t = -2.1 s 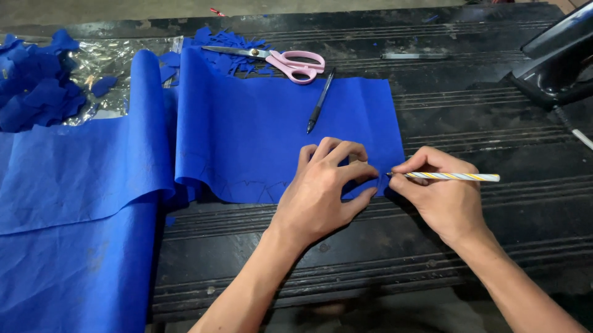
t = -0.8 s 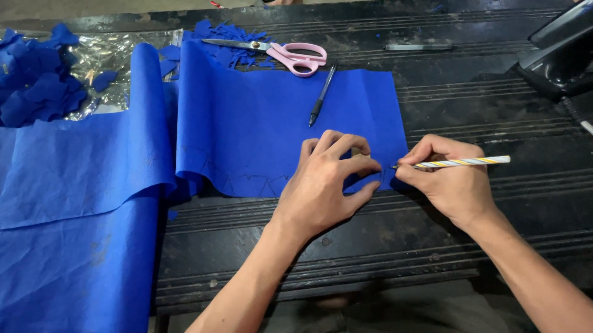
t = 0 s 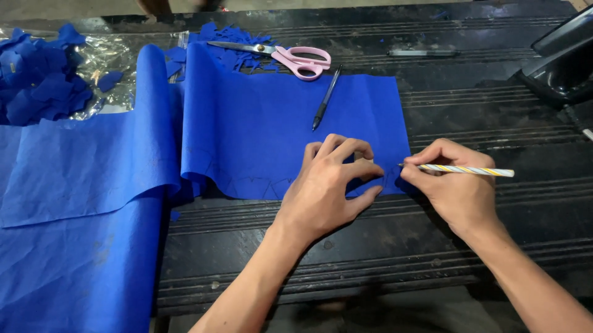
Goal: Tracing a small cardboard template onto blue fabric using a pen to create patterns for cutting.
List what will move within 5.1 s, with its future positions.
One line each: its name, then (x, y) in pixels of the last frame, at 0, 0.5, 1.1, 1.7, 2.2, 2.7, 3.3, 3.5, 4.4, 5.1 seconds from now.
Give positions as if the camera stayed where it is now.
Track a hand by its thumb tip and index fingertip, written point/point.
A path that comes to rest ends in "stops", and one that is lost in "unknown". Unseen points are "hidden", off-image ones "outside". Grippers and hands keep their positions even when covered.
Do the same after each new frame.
yellow and white striped pen: (457, 169) (462, 170) (473, 166) (457, 171) (457, 168) stops
right hand: (405, 165)/(410, 167) (410, 162)/(415, 166) (421, 166)/(423, 155) (414, 167)/(414, 166) (411, 166)/(417, 167) (413, 166)/(416, 168) (414, 162)/(419, 164) (415, 161)/(420, 163) (420, 160)/(423, 162) (414, 162)/(418, 164)

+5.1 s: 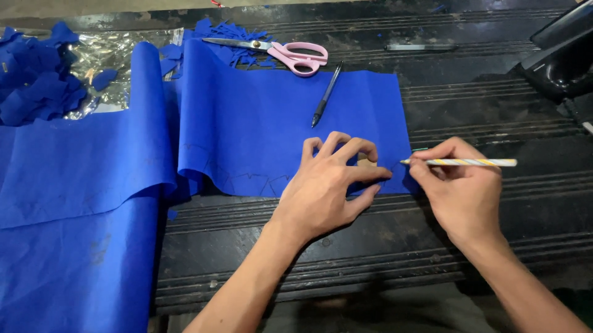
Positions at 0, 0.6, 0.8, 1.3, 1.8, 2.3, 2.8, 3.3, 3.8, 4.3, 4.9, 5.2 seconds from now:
yellow and white striped pen: (459, 162) (462, 162) (494, 155) (472, 143) (464, 175) (460, 180) (470, 178) (461, 179) stops
small cardboard template: (366, 164) (368, 164) (366, 163) (368, 169) (370, 175) (370, 174) (368, 170) stops
left hand: (379, 188)/(389, 178) (380, 187)/(391, 179) (380, 187)/(390, 177) (380, 187)/(396, 167) (383, 188)/(389, 168) (383, 188)/(388, 170) (384, 180)/(386, 163) stops
right hand: (411, 158)/(416, 160) (418, 156)/(423, 158) (448, 146)/(453, 145) (421, 156)/(426, 153) (410, 188)/(418, 187) (406, 192)/(419, 194) (411, 182)/(424, 186) (408, 186)/(417, 187) (408, 182)/(423, 190) stops

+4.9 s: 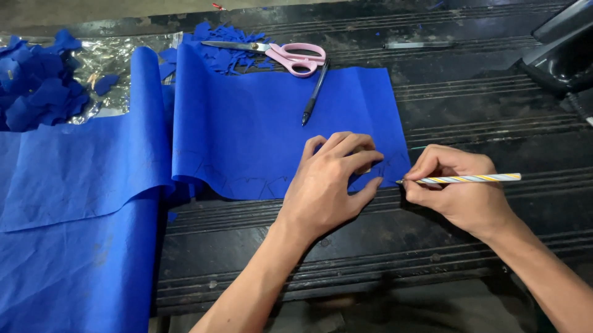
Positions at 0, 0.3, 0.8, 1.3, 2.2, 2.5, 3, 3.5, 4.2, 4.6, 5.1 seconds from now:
yellow and white striped pen: (460, 179) (463, 178) (481, 177) (464, 186) (465, 189) (478, 184) (472, 182) (472, 181) (478, 179) (491, 164) (458, 163)
left hand: (378, 179)/(382, 160) (378, 179)/(381, 161) (379, 180)/(382, 162) (381, 181)/(381, 160) (381, 180)/(381, 159) (380, 180)/(381, 160) (380, 180)/(379, 160) (379, 181)/(378, 159) (379, 181)/(380, 160) (378, 180)/(384, 138) (376, 181)/(384, 139)
right hand: (406, 184)/(416, 185) (407, 182)/(420, 185) (420, 173)/(430, 175) (409, 182)/(417, 186) (410, 179)/(420, 186) (421, 170)/(430, 176) (417, 172)/(425, 176) (418, 170)/(427, 176) (422, 168)/(431, 171) (444, 141)/(447, 144) (415, 155)/(412, 143)

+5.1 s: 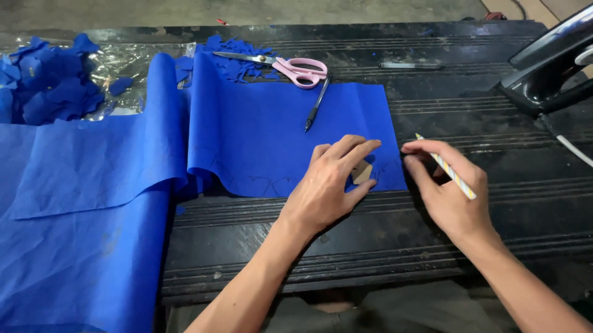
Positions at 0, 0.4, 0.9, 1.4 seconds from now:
yellow and white striped pen: (447, 167) (432, 172) (437, 173) (428, 167)
small cardboard template: (361, 172) (361, 172) (356, 169) (339, 176)
left hand: (374, 182)/(382, 144) (371, 180)/(375, 136) (366, 177)/(369, 146) (349, 191)/(351, 155)
right hand: (409, 160)/(406, 149) (389, 174)/(394, 150) (402, 168)/(397, 158) (390, 171)/(389, 153)

